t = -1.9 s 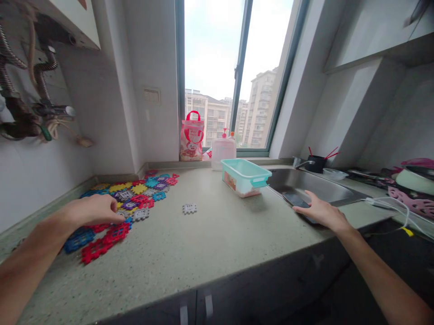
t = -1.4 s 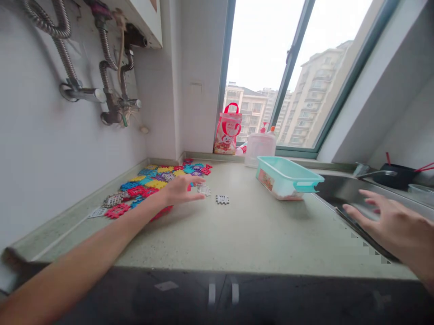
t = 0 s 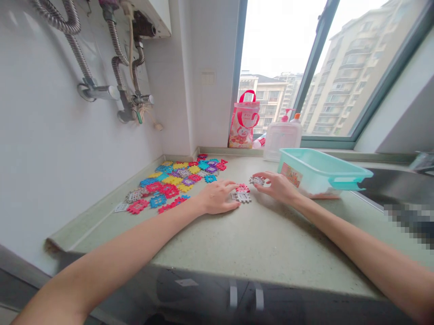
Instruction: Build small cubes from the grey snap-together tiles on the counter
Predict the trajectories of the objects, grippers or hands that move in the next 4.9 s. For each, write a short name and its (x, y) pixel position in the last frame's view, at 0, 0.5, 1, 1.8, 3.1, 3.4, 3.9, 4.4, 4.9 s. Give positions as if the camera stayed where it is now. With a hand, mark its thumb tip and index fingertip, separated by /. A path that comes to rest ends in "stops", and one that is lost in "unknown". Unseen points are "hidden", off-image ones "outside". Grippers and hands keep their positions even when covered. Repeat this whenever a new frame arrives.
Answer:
grey snap tile: (243, 197) (236, 194) (240, 204) (261, 175) (249, 202) stops
red snap tile: (241, 189) (237, 185) (231, 197) (221, 196) (208, 197) stops
small grey square insert: hidden hidden hidden (243, 203) (229, 211) (229, 210) (237, 200) (243, 194) hidden
left hand: (240, 205)/(242, 188) (242, 212)/(238, 190) (238, 213)/(240, 193) (227, 203)/(232, 187) (223, 214)/(230, 207) (224, 214)/(231, 210) (239, 203)/(237, 205) (242, 193)/(236, 200) (230, 195)/(224, 181)
right hand: (254, 185)/(251, 179) (242, 204)/(235, 201) (241, 210)/(245, 209) (254, 176)/(256, 175) (253, 186)/(252, 181) (261, 176)/(260, 174) (259, 183)/(257, 181) (242, 198)/(238, 195) (255, 189)/(249, 192)

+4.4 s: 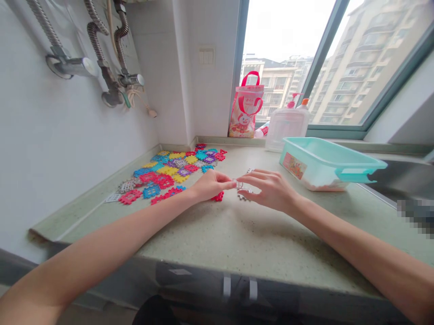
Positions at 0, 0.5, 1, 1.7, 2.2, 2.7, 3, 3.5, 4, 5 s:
grey snap tile: (244, 196) (244, 196) (242, 194) (243, 192) (255, 172) (254, 173) (252, 174) (251, 174) (254, 174) hidden
small grey square insert: (113, 197) (113, 197) (119, 213) (135, 257) hidden hidden hidden hidden hidden hidden
grey snap tile: (127, 185) (127, 185) (127, 185) (127, 185) (127, 185) (127, 185) (127, 185) (127, 184) (182, 177) (249, 186)
left hand: (239, 185)/(232, 192) (226, 186)/(221, 172) (143, 173)/(144, 175) (108, 282)/(140, 274) unknown
right hand: (239, 190)/(234, 186) (253, 180)/(246, 183) (248, 199)/(245, 198) (248, 197)/(246, 195) (261, 174)/(262, 173) (263, 166)/(264, 167) (255, 174)/(257, 174) (256, 177)/(259, 175) (259, 172)/(261, 165) (246, 196)/(237, 182)

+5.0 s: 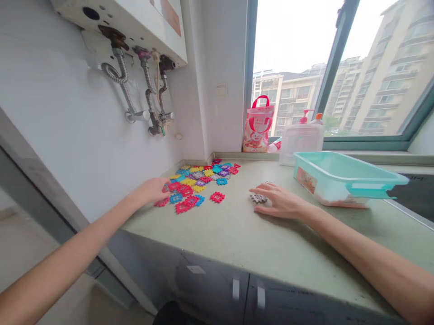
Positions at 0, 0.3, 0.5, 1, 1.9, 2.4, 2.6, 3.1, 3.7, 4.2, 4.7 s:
grey snap tile: (258, 198) (257, 193) (254, 191) (252, 173) hidden hidden hidden hidden hidden hidden hidden
grey snap tile: hidden (167, 187) (169, 180) (230, 185) (262, 179) (269, 177) stops
blue snap tile: hidden hidden hidden (223, 189) (209, 192) (208, 199) stops
grey snap tile: hidden hidden hidden hidden hidden (197, 171) (201, 169) (242, 192) (258, 180) (258, 180) hidden
grey snap tile: hidden hidden hidden hidden hidden hidden hidden hidden (227, 195) (251, 187) (252, 185)
left hand: (171, 192)/(171, 187) (171, 189)/(171, 187) (173, 186)/(171, 181) (233, 186)/(235, 183) (222, 196)/(222, 184) (201, 176)/(198, 172) (207, 174)/(206, 166) (224, 184)/(225, 179) (233, 200)/(227, 204) (229, 192)/(223, 184) (233, 199)/(238, 189)
right hand: (255, 206)/(247, 194) (257, 200)/(253, 185) (258, 195)/(254, 186) (255, 171)/(254, 167) (271, 181)/(272, 187) (267, 188)/(266, 190) (268, 188)/(265, 189) (248, 205)/(241, 200) (249, 202)/(239, 191) (255, 198)/(251, 192) (253, 200)/(246, 188)

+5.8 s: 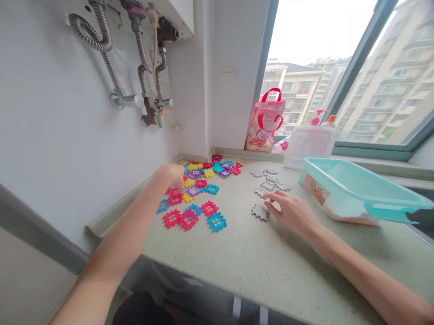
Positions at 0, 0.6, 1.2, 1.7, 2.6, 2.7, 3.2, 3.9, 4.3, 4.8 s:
solid grey snap tile: (260, 212) (268, 207) (269, 210) (269, 210) (269, 210) (269, 210) (269, 204) hidden hidden hidden
solid grey snap tile: hidden hidden hidden hidden hidden hidden (194, 164) (243, 196) (264, 200) (264, 200)
left hand: (182, 196)/(178, 187) (212, 180)/(209, 171) (205, 171)/(204, 171) (210, 180)/(207, 172) (209, 183)/(204, 175) (207, 178)/(206, 169) (199, 168)/(196, 166) (240, 179)/(242, 174) (242, 194)/(234, 197) (259, 235)/(272, 200)
right hand: (264, 202)/(263, 204) (264, 210)/(260, 208) (262, 212)/(256, 210) (261, 213)/(255, 210) (261, 213)/(255, 211) (262, 212)/(256, 210) (265, 205)/(256, 199) (247, 217)/(249, 201) (276, 199)/(274, 202) (251, 246)/(255, 193)

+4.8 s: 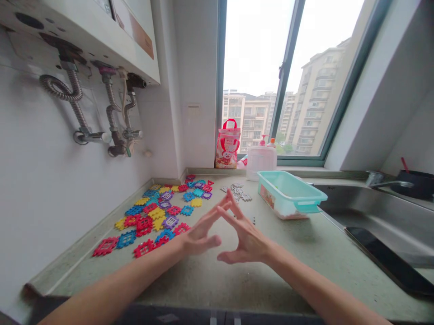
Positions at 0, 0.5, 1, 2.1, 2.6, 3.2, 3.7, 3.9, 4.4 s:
grey snap tile: hidden hidden hidden hidden hidden (189, 175) (225, 236) (226, 238) (242, 219)
left hand: (222, 245)/(231, 212) (229, 284)/(246, 275) outside/(252, 264) (196, 196)/(195, 192) (194, 193)/(193, 193) (192, 181)/(190, 173) (220, 227)/(221, 218) (216, 222)/(216, 222) (228, 205)/(227, 198)
right hand: (219, 257)/(217, 208) outside/(203, 246) (219, 303)/(198, 255) (220, 243)/(227, 255) (221, 241)/(216, 243) (232, 215)/(225, 212) (222, 235)/(218, 232) (226, 244)/(223, 241) (243, 223)/(239, 221)

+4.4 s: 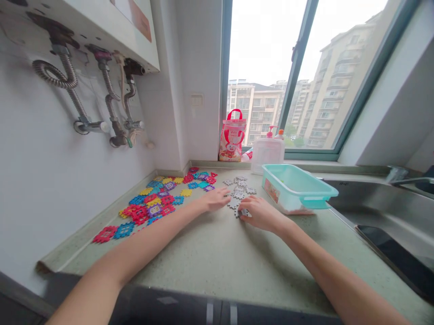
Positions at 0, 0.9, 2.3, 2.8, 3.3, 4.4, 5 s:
pile of colourful snap tiles: (153, 203) (154, 203) (149, 213) (156, 203) (158, 199) (146, 215) (133, 212)
left hand: (229, 197)/(229, 191) (189, 187)/(194, 186) (130, 251)/(132, 223) (152, 228)/(152, 205) (142, 213)/(148, 203) (155, 176)/(159, 177) (167, 245)/(176, 228)
right hand: (244, 216)/(240, 215) (240, 214)/(234, 213) (215, 241)/(204, 223) (191, 177)/(197, 170) (186, 177)/(189, 174) (174, 182)/(172, 180) (186, 213)/(184, 205)

